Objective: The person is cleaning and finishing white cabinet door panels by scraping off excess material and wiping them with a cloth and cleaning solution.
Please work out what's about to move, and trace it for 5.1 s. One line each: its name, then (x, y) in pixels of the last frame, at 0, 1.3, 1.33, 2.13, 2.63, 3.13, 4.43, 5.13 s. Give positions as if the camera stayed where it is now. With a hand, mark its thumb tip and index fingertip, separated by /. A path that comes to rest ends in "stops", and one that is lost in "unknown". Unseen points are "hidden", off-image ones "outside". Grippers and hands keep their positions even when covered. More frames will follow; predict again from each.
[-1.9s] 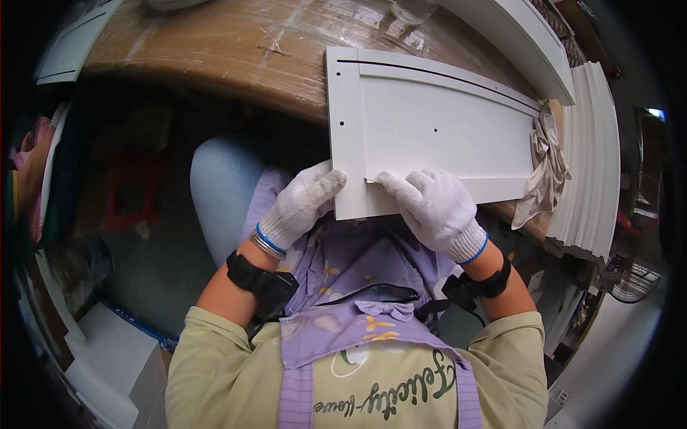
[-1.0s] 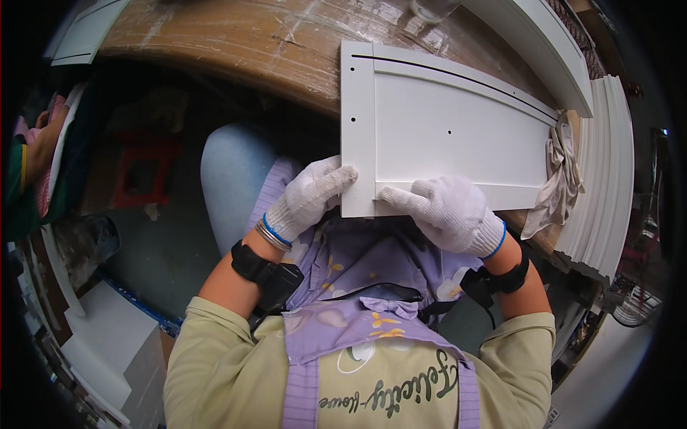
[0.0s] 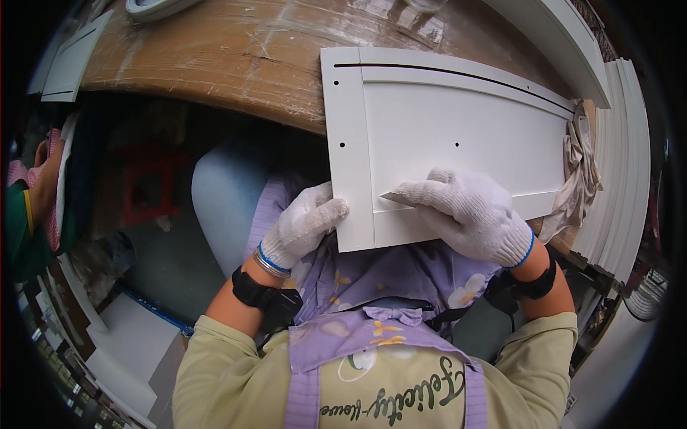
white cabinet door panel: (459, 146) (453, 145) (453, 145) (458, 144) (456, 144) (472, 144) (532, 144) (498, 133)
small metal scraper blade: (395, 197) (404, 194) (406, 197) (380, 218) (381, 215) (381, 221) (517, 133) (562, 214)
beige cloth rag: (576, 177) (576, 177) (576, 177) (576, 177) (576, 177) (576, 177) (474, 181) (430, 133)
left hand: (344, 202)/(363, 187) (339, 203)/(360, 199) (339, 204)/(360, 200) (343, 200)/(365, 194) (342, 197)/(366, 189) (336, 192)/(358, 182) (403, 223)/(431, 149) (329, 161)/(371, 136)
right hand: (429, 209)/(399, 195) (429, 220)/(410, 202) (430, 219)/(413, 201) (424, 236)/(387, 211) (423, 229)/(389, 203) (410, 249)/(394, 228) (520, 156)/(505, 143) (558, 221)/(558, 212)

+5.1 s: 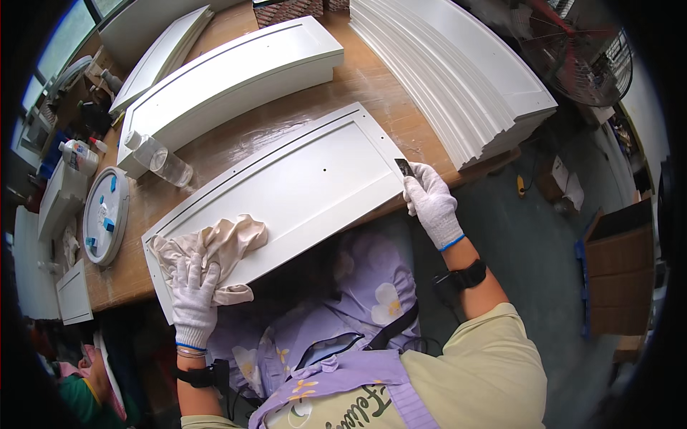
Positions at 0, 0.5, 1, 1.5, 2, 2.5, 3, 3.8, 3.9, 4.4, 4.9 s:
white cabinet door panel: (270, 197) (263, 217) (273, 213) (273, 213) (273, 213) (273, 213) (271, 216) (267, 223) stops
small metal scraper blade: (404, 167) (396, 189) (390, 206) (387, 204) (392, 207) (392, 212) (388, 197) (347, 225) (363, 212) (327, 239) (356, 145)
beige cloth rag: (210, 251) (244, 234) (267, 209) (270, 207) (269, 209) (268, 207) (266, 210) (264, 213) stops
left hand: (213, 291)/(214, 267) (259, 287)/(244, 242) (283, 261)/(277, 218) (283, 264)/(278, 218) (282, 264)/(278, 219) (285, 262)/(278, 219) (285, 262)/(280, 220) (295, 259)/(286, 218) stops
right hand: (403, 177)/(400, 170) (409, 193)/(399, 185) (415, 200)/(391, 198) (412, 200)/(388, 199) (417, 204)/(392, 203) (422, 203)/(394, 205) (401, 207)/(389, 192) (365, 239)/(355, 216) (372, 230)/(365, 208) (355, 236)/(343, 218) (375, 145)/(358, 140)

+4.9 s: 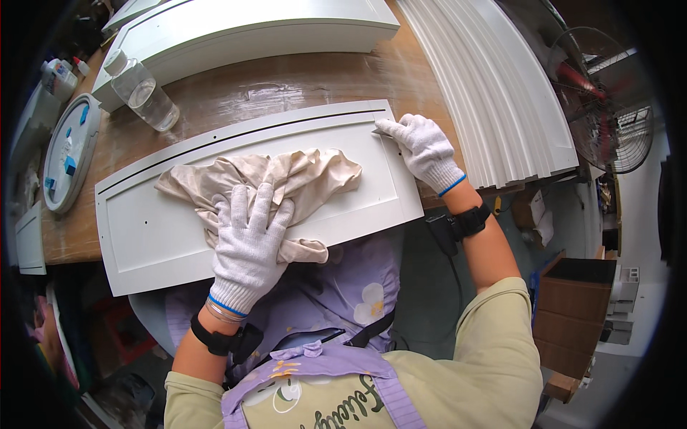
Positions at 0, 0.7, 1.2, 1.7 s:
small metal scraper blade: (380, 132) (379, 150) (381, 137) (386, 161)
right hand: (401, 139)/(384, 127) (402, 149)/(381, 141) (403, 147)/(383, 139) (409, 173)/(389, 164)

